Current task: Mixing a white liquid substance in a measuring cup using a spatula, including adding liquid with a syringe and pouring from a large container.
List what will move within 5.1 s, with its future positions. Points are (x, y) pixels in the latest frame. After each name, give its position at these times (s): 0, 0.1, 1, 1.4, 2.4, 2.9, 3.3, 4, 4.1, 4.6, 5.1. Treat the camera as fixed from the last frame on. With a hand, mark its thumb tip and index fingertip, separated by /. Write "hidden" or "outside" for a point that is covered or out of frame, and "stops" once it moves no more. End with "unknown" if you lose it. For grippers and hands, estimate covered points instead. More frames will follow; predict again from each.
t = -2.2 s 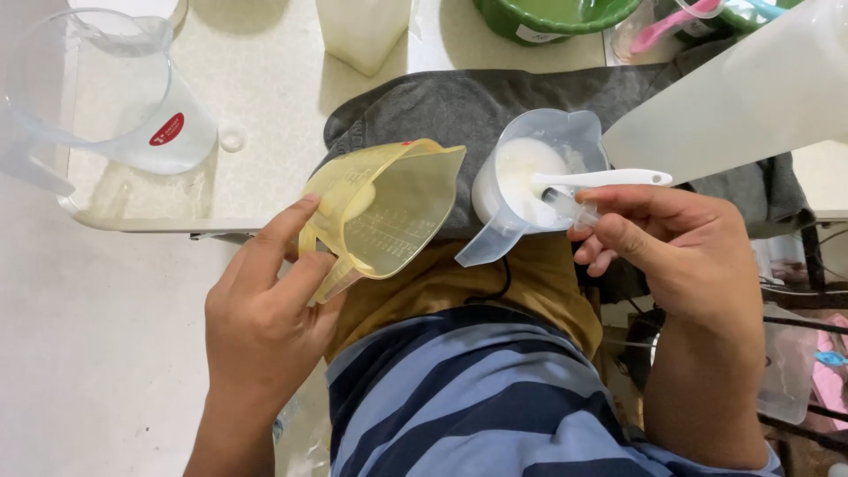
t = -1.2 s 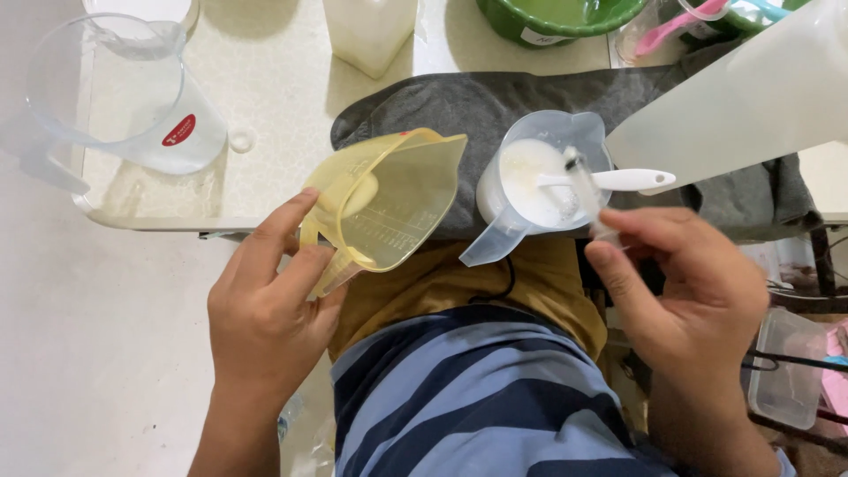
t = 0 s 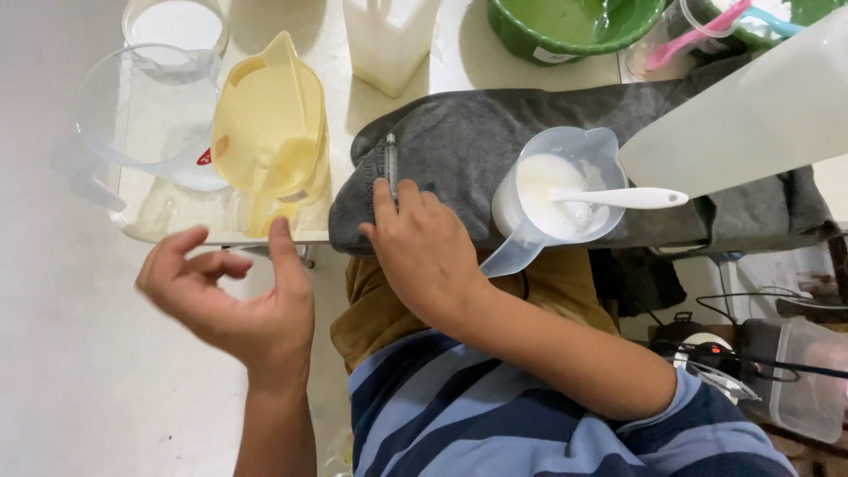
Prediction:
clear measuring cup of white liquid: (559, 188) (559, 188) (584, 200) (583, 199) (586, 211) stops
white spatula with yellow head: (617, 197) (617, 197) (630, 202) (642, 219) (648, 209) (648, 219) (643, 216) (646, 223) (650, 230) (644, 210) (640, 227)
left hand: (277, 218)/(202, 237) (253, 249)/(200, 291) (569, 249)/(528, 263) (572, 247)/(530, 263) (547, 259)/(530, 272) (544, 259)/(528, 271) (543, 259)/(528, 272) (545, 259)/(530, 272) (543, 260)/(529, 274) (542, 261)/(530, 273) (543, 259)/(532, 265)
right hand: (366, 229)/(381, 179) (372, 255)/(374, 207) (653, 186)/(654, 213) (664, 205)/(667, 241) (710, 190)/(682, 243) (689, 196)/(674, 249) (687, 194)/(668, 248) (686, 198)/(669, 253) (696, 196)/(673, 257) (709, 192)/(671, 247) (679, 200)/(662, 259)

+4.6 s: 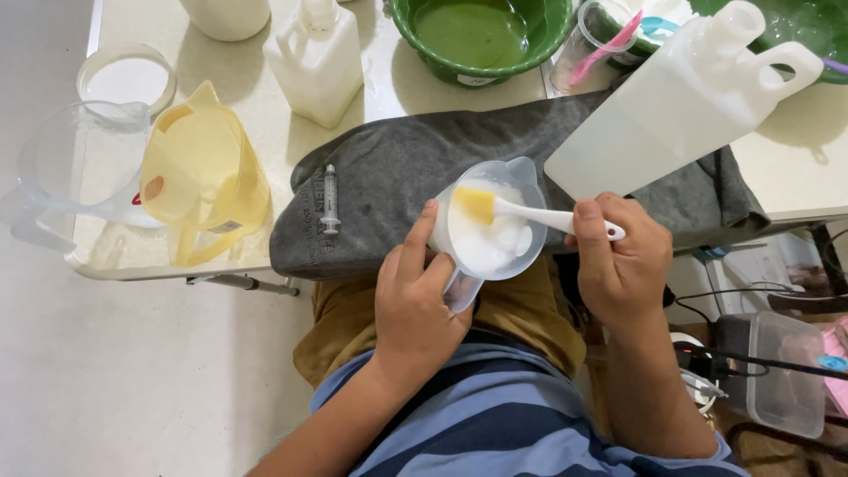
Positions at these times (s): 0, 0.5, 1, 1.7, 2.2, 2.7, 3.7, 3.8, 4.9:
clear measuring cup of white liquid: (490, 220) (489, 221) (490, 218) (489, 219) (488, 220) (490, 224) (494, 231) (490, 231) (480, 200)
white spatula with yellow head: (538, 215) (537, 231) (518, 245) (534, 225) (541, 230) (524, 247) (556, 257) (547, 233) (524, 219)
left hand: (460, 269)/(450, 282) (461, 268)/(452, 275) (460, 266)/(453, 275) (455, 266)/(450, 278) (459, 272)/(446, 279) (461, 273)/(455, 268) (473, 274)/(450, 283) (466, 273)/(448, 283) (369, 390)/(182, 452)
right hand: (590, 194)/(571, 248) (567, 203)/(566, 259) (529, 230)/(543, 266) (562, 204)/(575, 252) (581, 204)/(596, 251) (548, 234)/(553, 255) (591, 234)/(583, 281) (598, 226)/(583, 260) (548, 206)/(554, 244)

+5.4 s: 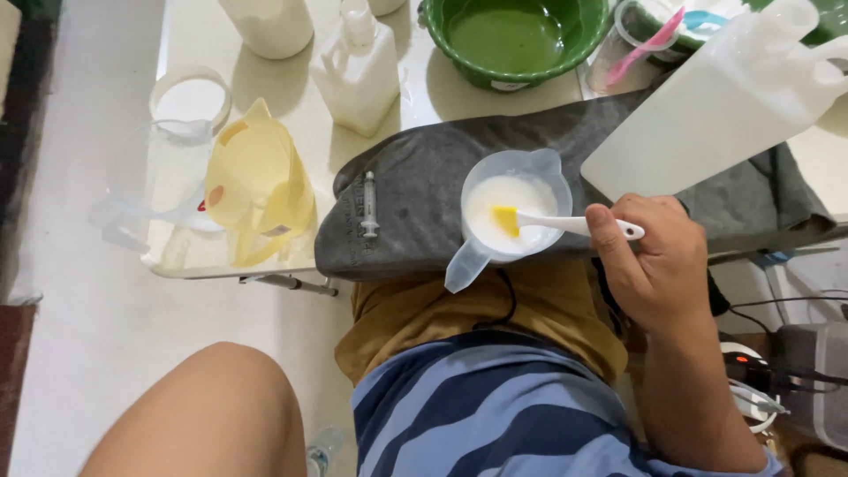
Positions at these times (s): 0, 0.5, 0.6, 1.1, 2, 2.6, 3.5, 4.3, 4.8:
clear measuring cup of white liquid: (514, 207) (514, 207) (514, 207) (514, 207) (515, 211) (507, 149) (512, 180) (506, 179) (505, 182)
white spatula with yellow head: (566, 224) (552, 229) (548, 232) (556, 219) (565, 220) (554, 174) (569, 193) (535, 193) (546, 185)
right hand: (592, 214)/(598, 251) (560, 227)/(583, 256) (548, 235)/(576, 259) (570, 217)/(580, 236) (582, 206)/(599, 242) (576, 162)/(581, 191) (583, 191)/(580, 214) (546, 178)/(558, 219) (564, 165)/(587, 205)

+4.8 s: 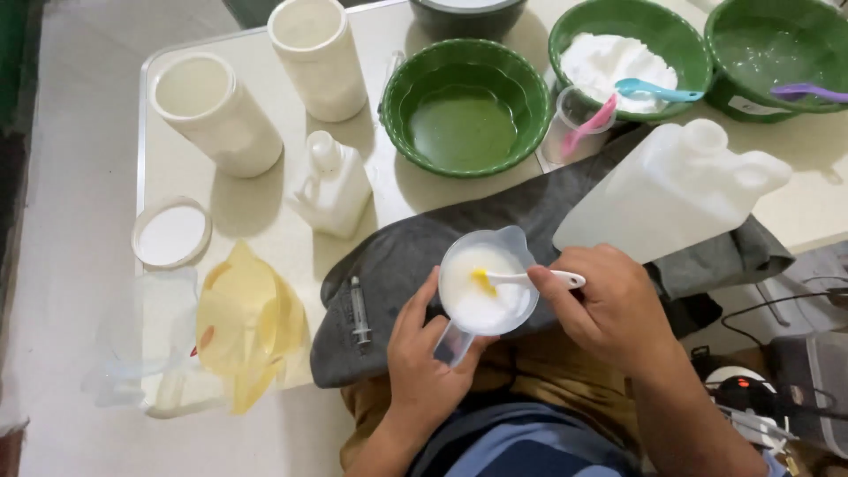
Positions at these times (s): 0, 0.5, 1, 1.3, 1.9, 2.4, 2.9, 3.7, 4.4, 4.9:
clear measuring cup of white liquid: (486, 282) (483, 264) (487, 261) (491, 270) (484, 280) stops
white spatula with yellow head: (526, 278) (523, 266) (533, 260) (537, 260) (536, 286) (538, 289) (539, 285) (537, 269) (537, 270) (538, 284)
left hand: (490, 320)/(459, 316) (486, 312)/(459, 300) (492, 309)/(459, 315) (487, 313)/(456, 331) (472, 319)/(456, 329) (478, 318)/(457, 334) (471, 319)/(460, 314) stops
right hand: (539, 261)/(568, 292) (537, 264)/(549, 282) (542, 260)/(556, 277) (551, 259)/(566, 285) (551, 277)/(558, 304) (554, 279)/(555, 306) (558, 276)/(559, 303) (559, 268)/(566, 299) stops

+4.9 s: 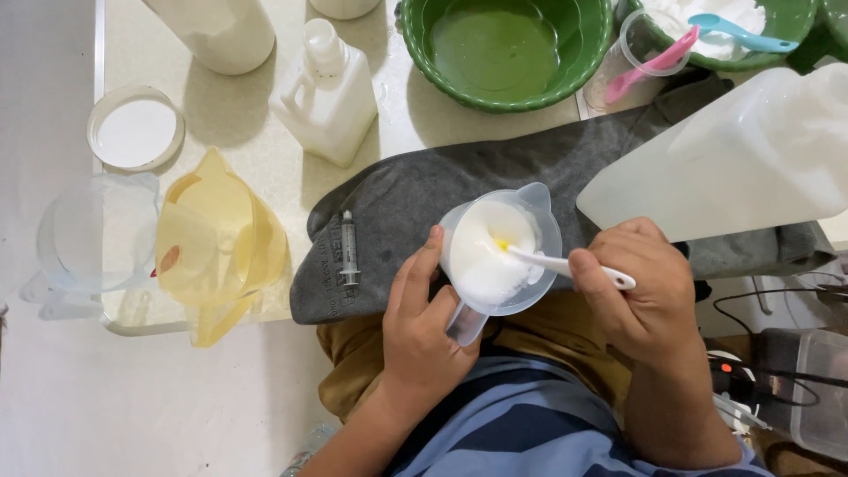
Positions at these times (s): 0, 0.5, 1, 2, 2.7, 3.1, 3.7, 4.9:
white spatula with yellow head: (562, 265) (570, 268) (568, 271) (561, 242) (562, 247) (561, 243) (568, 272) (563, 269)

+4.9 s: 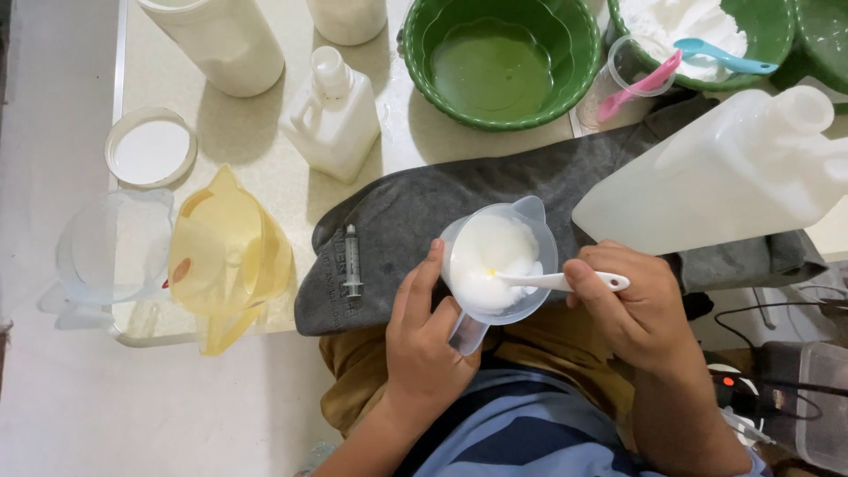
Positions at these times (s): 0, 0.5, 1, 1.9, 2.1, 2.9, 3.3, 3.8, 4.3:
white spatula with yellow head: (558, 280) (553, 274) (562, 278) (553, 255) (554, 258) (562, 273) (555, 267) (628, 271) (630, 273)
right hand: (579, 261)/(576, 304) (580, 260)/(578, 300) (586, 260)/(580, 304) (586, 253)/(579, 298) (590, 248)/(580, 296) (590, 253)/(583, 298) (587, 246)/(574, 293) (717, 295)/(667, 315) (723, 327)/(673, 309)

